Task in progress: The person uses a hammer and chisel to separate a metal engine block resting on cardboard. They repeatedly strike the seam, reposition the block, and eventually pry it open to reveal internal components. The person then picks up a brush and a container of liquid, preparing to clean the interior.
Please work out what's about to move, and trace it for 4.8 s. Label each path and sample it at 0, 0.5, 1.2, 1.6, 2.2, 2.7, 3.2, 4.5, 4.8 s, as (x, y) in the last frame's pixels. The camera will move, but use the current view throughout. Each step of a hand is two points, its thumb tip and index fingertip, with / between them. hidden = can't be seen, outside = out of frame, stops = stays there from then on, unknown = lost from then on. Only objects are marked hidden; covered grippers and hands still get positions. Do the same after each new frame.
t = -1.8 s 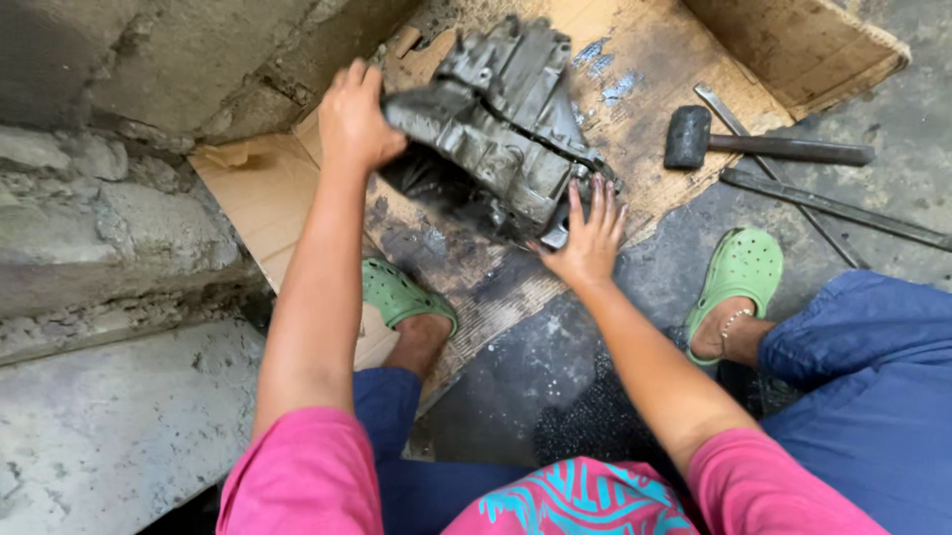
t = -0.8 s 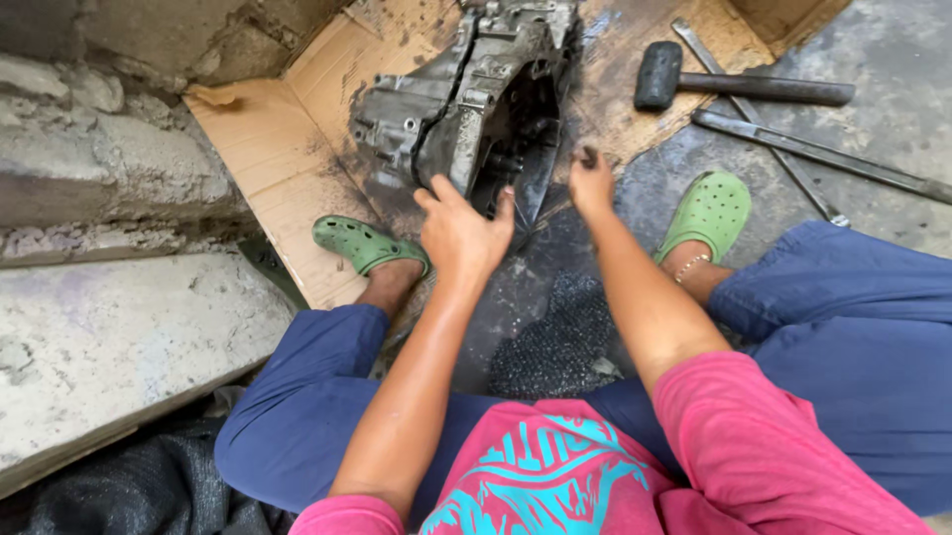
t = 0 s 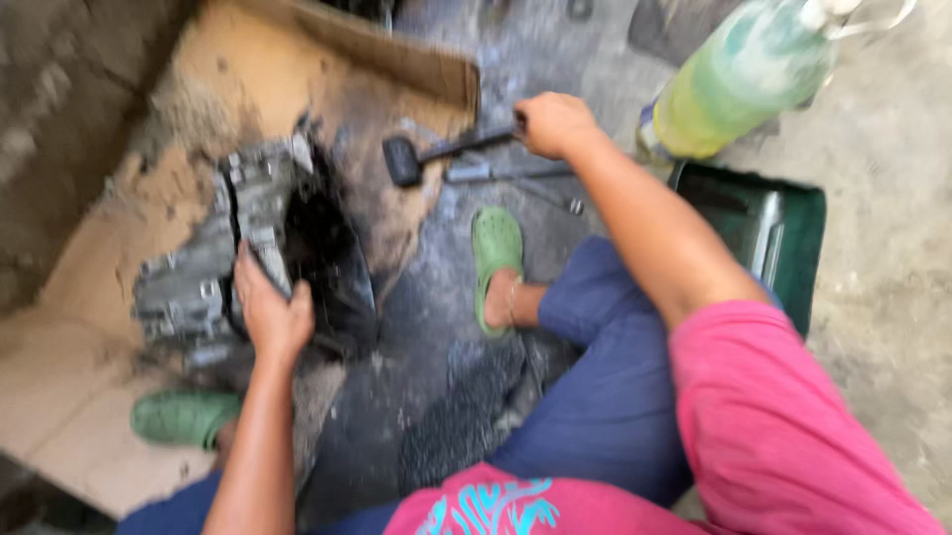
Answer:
grey metal engine block casing: (256, 253) (257, 263) (256, 268) (249, 271) (257, 267) stops
large plastic bottle of yellow-green liquid: (739, 82) (739, 82) (739, 82) (742, 72) (686, 34) outside outside (462, 24) (462, 24)
left hand: (303, 280)/(238, 234) (212, 301)/(146, 259) (214, 312)/(143, 273) (212, 335)/(155, 291) (155, 409)/(42, 392) (185, 332)/(94, 319) (212, 197)/(163, 184) outside/(598, 12) outside/(598, 11)
right hand: (520, 139)/(526, 127) (663, 180)/(682, 179) (829, 102)/(839, 105) outside outside outside outside outside outside

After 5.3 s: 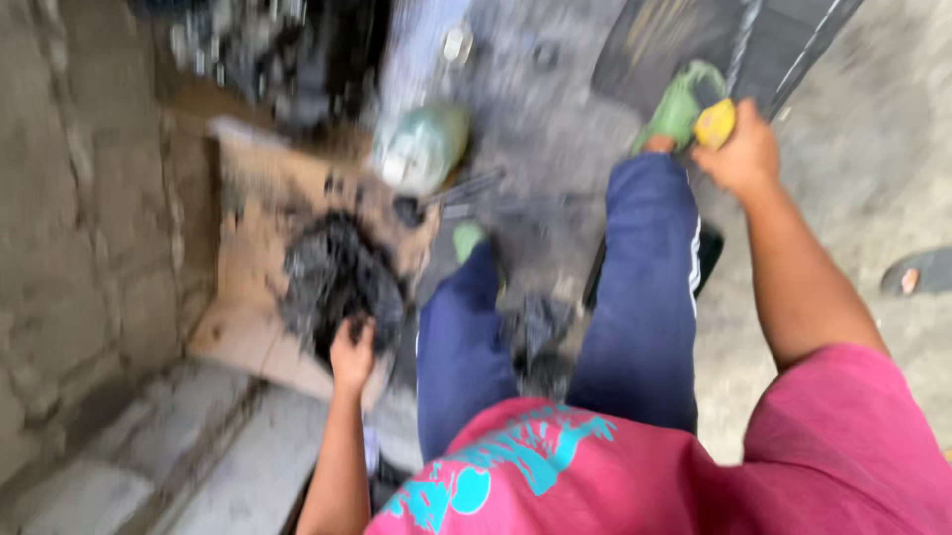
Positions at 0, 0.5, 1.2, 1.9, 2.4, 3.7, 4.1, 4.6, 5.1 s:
hex key set in yellow holder: (714, 119) (510, 253) (415, 357) (379, 333) (389, 370) (383, 387) (390, 368) (401, 376) (402, 383)
left hand: (370, 324)/(364, 322) (364, 433)/(357, 429) (425, 373)/(398, 341) (389, 326)/(388, 307) (404, 349)/(377, 332) (399, 383)/(391, 375) (372, 340)/(379, 326) (387, 346)/(397, 334) (384, 341)/(402, 333)
right hand: (691, 136)/(729, 109) (528, 278)/(530, 240) (450, 348)/(426, 323) (355, 316)/(358, 305) (380, 365)/(371, 343) (393, 350)/(378, 343) (389, 341)/(388, 336) (395, 348)/(390, 342) (392, 355)/(400, 353)

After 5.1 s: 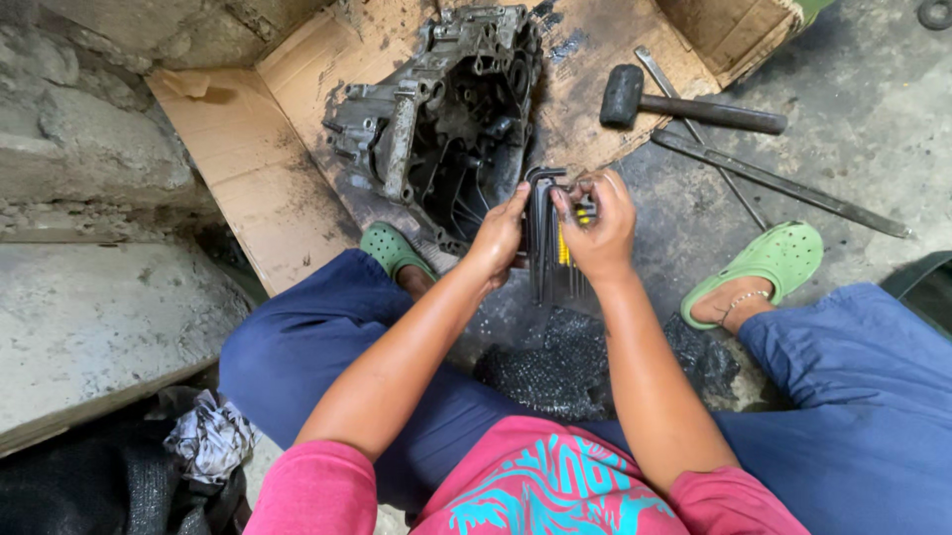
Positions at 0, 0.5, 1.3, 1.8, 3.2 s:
hex key set in yellow holder: (553, 235) (564, 223) (618, 190) hidden (684, 167)
single black hex key: hidden hidden (770, 137) (724, 171) (503, 87)
left hand: (522, 186)/(547, 205) (534, 171)/(558, 186) (581, 158)/(595, 166) (633, 205)/(644, 211) (474, 143)/(430, 87)
right hand: (554, 189)/(577, 191) (554, 187)/(577, 177) (835, 117)/(803, 109) (798, 111)/(738, 111) (492, 67)/(494, 71)

